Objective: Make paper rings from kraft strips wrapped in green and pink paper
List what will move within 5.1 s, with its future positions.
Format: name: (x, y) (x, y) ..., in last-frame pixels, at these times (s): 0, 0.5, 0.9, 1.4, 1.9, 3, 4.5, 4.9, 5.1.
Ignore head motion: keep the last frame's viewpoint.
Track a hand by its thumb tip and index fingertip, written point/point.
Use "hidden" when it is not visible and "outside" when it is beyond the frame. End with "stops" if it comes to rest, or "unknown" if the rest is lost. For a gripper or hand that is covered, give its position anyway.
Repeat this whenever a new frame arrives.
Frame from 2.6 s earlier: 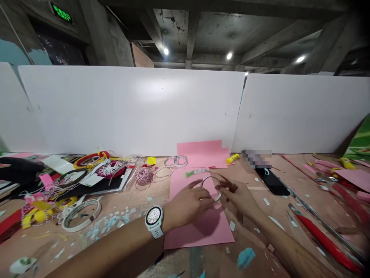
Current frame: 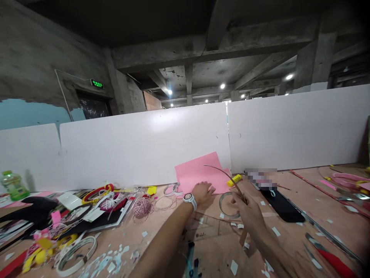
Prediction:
kraft strip with green printed side: (239, 187) (237, 191) (238, 189) (228, 190) (226, 195) (208, 204) stops
thin white tape roll: (230, 205) (228, 208) (228, 204) (223, 207) (221, 211) (203, 222) (199, 215) (201, 221) (201, 224)
clear triangular ruler: (213, 226) (210, 229) (210, 226) (185, 194) (187, 186) stops
left hand: (218, 195)/(218, 189) (208, 261)/(207, 238) (203, 235)/(201, 228) (188, 208)/(187, 202) (202, 193)/(203, 193) (202, 212)/(208, 208) (209, 229)/(200, 237) (210, 231)/(202, 240) (209, 232)/(205, 230)

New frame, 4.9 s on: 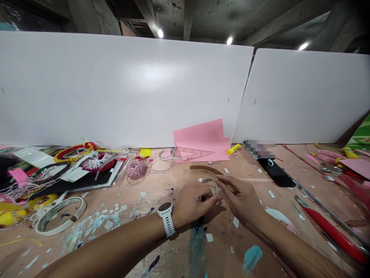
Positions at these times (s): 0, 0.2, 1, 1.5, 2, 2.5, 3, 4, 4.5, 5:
kraft strip with green printed side: (214, 170) (214, 170) (214, 170) (222, 175) (228, 161) (221, 159) (224, 151) (224, 148) (222, 150) (222, 156)
thin white tape roll: (210, 188) (210, 190) (203, 186) (207, 189) (210, 195) (214, 201) stops
left hand: (222, 198)/(210, 204) (220, 198)/(214, 195) (215, 192)/(220, 184) (219, 205)/(227, 198) (223, 201)/(228, 181) (204, 162)/(207, 154) (220, 188)/(215, 158) (216, 174)/(213, 168) (215, 174)/(210, 169) (220, 181)/(214, 170)
right hand: (220, 185)/(216, 179) (219, 188)/(213, 184) (221, 186)/(217, 180) (229, 179)/(229, 176) (241, 169)/(235, 164) (240, 172)/(231, 165) (239, 171)/(230, 162) (233, 172)/(233, 171) (230, 176)/(230, 174) (223, 181)/(220, 174)

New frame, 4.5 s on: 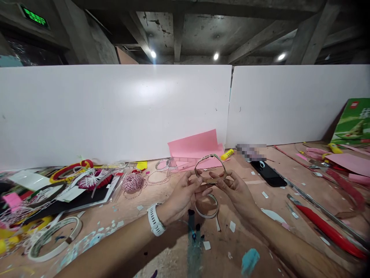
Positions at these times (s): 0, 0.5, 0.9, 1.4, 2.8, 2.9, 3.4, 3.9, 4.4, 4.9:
kraft strip with green printed side: (210, 155) (211, 162) (209, 160) (208, 160) (202, 168) (205, 169) (210, 170) (206, 178) stops
left hand: (205, 179)/(201, 174) (209, 184)/(205, 175) (209, 184)/(205, 178) (207, 181)/(207, 178) (214, 191)/(211, 193) (214, 193)/(211, 195) (206, 187)/(205, 189) (207, 186)/(203, 189) (210, 189)/(207, 190) (210, 191)/(214, 188)
right hand: (219, 179)/(220, 178) (213, 185)/(212, 178) (213, 186)/(211, 181) (213, 188)/(213, 176) (232, 169)/(228, 174) (240, 165)/(232, 170) (235, 166)/(226, 169) (216, 187)/(217, 190) (214, 190)/(210, 193) (212, 195)/(209, 194)

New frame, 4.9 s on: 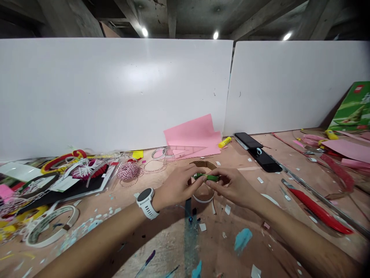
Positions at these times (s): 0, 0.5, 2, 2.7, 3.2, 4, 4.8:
kraft strip with green printed side: (203, 164) (203, 162) (177, 163) (181, 161) (181, 161) (181, 161) (180, 158)
thin white tape roll: (203, 192) (203, 192) (208, 177) (208, 161) (194, 189) (191, 182) hidden
left hand: (206, 179)/(210, 175) (206, 180)/(207, 180) (186, 177)/(189, 177) (201, 185)/(193, 183) (203, 171)/(204, 172) (198, 185)/(202, 182) (186, 171)/(191, 171)
right hand: (208, 183)/(205, 181) (208, 183)/(205, 183) (219, 184)/(217, 187) (218, 173)/(213, 167) (209, 186)/(200, 177) (203, 182)/(201, 180) (194, 166)/(192, 159)

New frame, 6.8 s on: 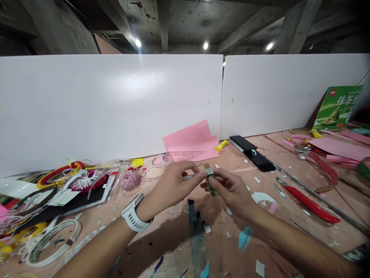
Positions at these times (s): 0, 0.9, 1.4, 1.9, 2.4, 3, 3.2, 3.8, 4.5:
kraft strip with green printed side: (209, 180) (210, 179) (212, 181) (212, 169) (212, 170) (212, 169) (209, 169) (209, 170) (205, 169)
left hand: (209, 172)/(202, 182) (208, 173)/(201, 183) (209, 176)/(204, 184) (210, 175)/(206, 182) (211, 175)/(211, 166) (213, 175)/(215, 171) (210, 175)/(216, 179) (210, 173)/(212, 171) (206, 181)/(209, 183)
right hand: (209, 179)/(203, 175) (208, 181)/(202, 175) (211, 176)/(203, 176) (212, 177)/(205, 175) (216, 174)/(208, 175) (215, 174)/(211, 174) (217, 172)/(213, 175) (212, 173)/(211, 169) (210, 179)/(205, 179)

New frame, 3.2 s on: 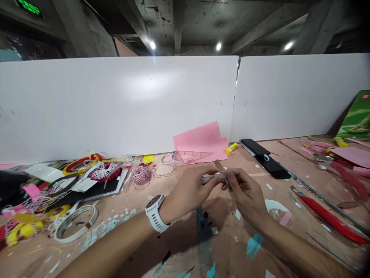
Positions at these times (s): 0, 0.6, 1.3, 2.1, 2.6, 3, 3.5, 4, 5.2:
kraft strip with green printed side: (221, 170) (221, 171) (216, 170) (218, 172) (226, 171) (211, 169) (199, 171) (196, 169) (154, 184)
thin white tape roll: (209, 178) (206, 178) (207, 182) (210, 187) (208, 183) (201, 176) (193, 168) hidden (162, 173)
left hand: (222, 176)/(227, 181) (221, 174)/(223, 173) (216, 182)/(219, 185) (217, 187)/(219, 189) (216, 181)/(214, 189) (212, 176)/(212, 185) (193, 167)/(200, 152) (188, 173)/(189, 165) (220, 183)/(218, 167)
right hand: (229, 174)/(224, 177) (224, 174)/(222, 171) (221, 180)/(215, 180) (223, 185)/(216, 184) (224, 187)/(219, 187) (226, 180)/(221, 176) (224, 178)/(228, 169) (223, 179)/(223, 173) (227, 183)/(225, 176)

